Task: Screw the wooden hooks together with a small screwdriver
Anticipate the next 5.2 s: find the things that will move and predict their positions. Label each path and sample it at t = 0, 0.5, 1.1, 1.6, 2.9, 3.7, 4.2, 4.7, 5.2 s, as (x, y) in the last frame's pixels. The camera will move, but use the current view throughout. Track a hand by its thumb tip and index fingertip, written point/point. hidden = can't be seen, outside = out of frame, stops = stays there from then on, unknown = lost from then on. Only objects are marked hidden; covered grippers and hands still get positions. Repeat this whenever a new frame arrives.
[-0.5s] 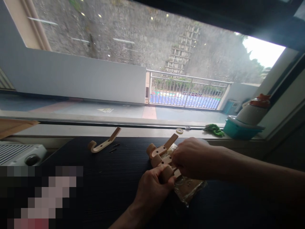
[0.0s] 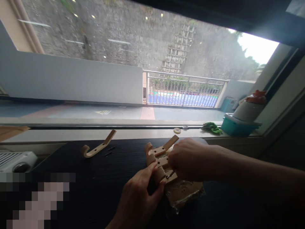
small black screwdriver: (172, 173) (168, 171) (166, 169) (169, 163) (165, 162) (168, 158) (167, 158) (165, 160) (169, 159)
left hand: (161, 182)/(158, 165) (163, 176)/(163, 168) (166, 174)/(164, 175) (166, 175)/(164, 177) (166, 175)/(164, 176) (166, 175)/(164, 176) (165, 175)/(164, 176) (163, 176)/(164, 175) (169, 178)/(165, 175)
right hand: (180, 167)/(178, 175) (177, 167)/(179, 171) (170, 167)/(170, 166) (174, 165)/(174, 169) (169, 158)/(173, 161) (171, 158)/(169, 159) (172, 157)/(169, 159) (163, 157)/(165, 158) (175, 159)/(170, 158)

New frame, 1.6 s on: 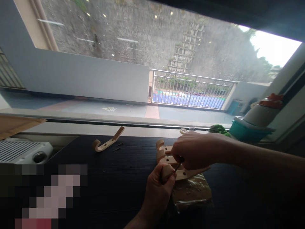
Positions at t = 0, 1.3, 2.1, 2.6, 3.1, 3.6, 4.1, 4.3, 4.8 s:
right hand: (185, 165)/(185, 169) (180, 157)/(183, 161) (182, 158)/(180, 159) (184, 157)/(180, 159) (175, 157)/(176, 157) (187, 159)/(181, 158) (185, 161)/(186, 159) (184, 158)/(182, 160) (186, 159)/(184, 160)

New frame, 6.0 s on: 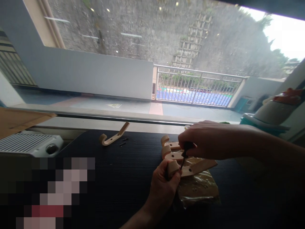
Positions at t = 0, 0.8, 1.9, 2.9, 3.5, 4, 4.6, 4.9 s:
right hand: (189, 151)/(190, 153) (185, 152)/(191, 155) (184, 152)/(193, 154) (182, 154)/(187, 156) (181, 150)/(191, 153) (187, 155)/(196, 158) (187, 154)/(196, 156) (191, 155)/(193, 157)

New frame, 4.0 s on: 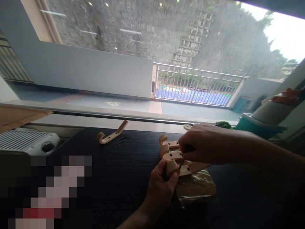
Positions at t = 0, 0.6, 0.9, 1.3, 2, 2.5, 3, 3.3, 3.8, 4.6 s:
wooden hook rack assembly: (175, 156) (176, 156) (176, 156) (176, 156) (177, 156) (175, 156) (176, 156) (176, 156) (177, 157) (182, 145)
small black screwdriver: (183, 158) (184, 159) (183, 156) (185, 155) (187, 155) (185, 157) (184, 157) (183, 156) (182, 158) (183, 142)
left hand: (179, 171)/(176, 172) (177, 171)/(176, 171) (178, 170)/(176, 170) (178, 170)/(176, 171) (178, 170)/(177, 170) (178, 171)/(176, 171) (177, 170)/(177, 171) (179, 173)/(178, 168) (180, 176)/(179, 168) (180, 157)/(179, 152)
right hand: (185, 154)/(195, 158) (185, 154)/(194, 156) (190, 154)/(191, 157) (188, 158)/(189, 156) (191, 159)/(187, 155) (190, 159)/(193, 158) (185, 157)/(188, 156) (184, 156)/(188, 156) (183, 157)/(190, 158) (184, 140)/(182, 139)

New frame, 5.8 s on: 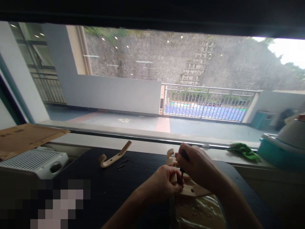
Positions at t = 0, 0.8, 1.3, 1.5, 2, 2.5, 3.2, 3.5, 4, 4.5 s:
left hand: (181, 190)/(184, 190) (182, 190)/(184, 190) (180, 190)/(185, 189) (181, 189)/(185, 189) (181, 190)/(185, 187) (183, 191)/(184, 189) (186, 189)/(183, 188) (185, 188)/(183, 188) (187, 189)/(183, 187) (180, 192)/(179, 175)
right hand: (178, 154)/(184, 160) (180, 153)/(186, 159) (180, 159)/(186, 162) (178, 154)/(187, 159) (183, 162)/(180, 159) (184, 161)/(183, 159) (184, 160)/(183, 158) (184, 159)/(181, 155) (184, 159)/(182, 155) (181, 157)/(181, 156)

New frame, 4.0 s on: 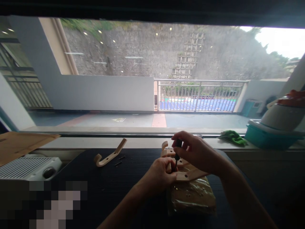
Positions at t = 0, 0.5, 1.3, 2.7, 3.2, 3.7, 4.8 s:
wooden hook rack assembly: (181, 165) (180, 165) (177, 168) stops
small black screwdriver: (177, 154) (178, 155) (183, 162) hidden (185, 171) hidden (183, 172)
left hand: (180, 175)/(177, 174) (175, 179)/(173, 165) (177, 194)/(174, 176) (176, 197)/(174, 177) (176, 197)/(175, 177) (177, 195)/(175, 176) (176, 193)/(173, 175)
right hand: (175, 149)/(173, 145) (173, 147)/(173, 147) (181, 157)/(178, 153) unknown

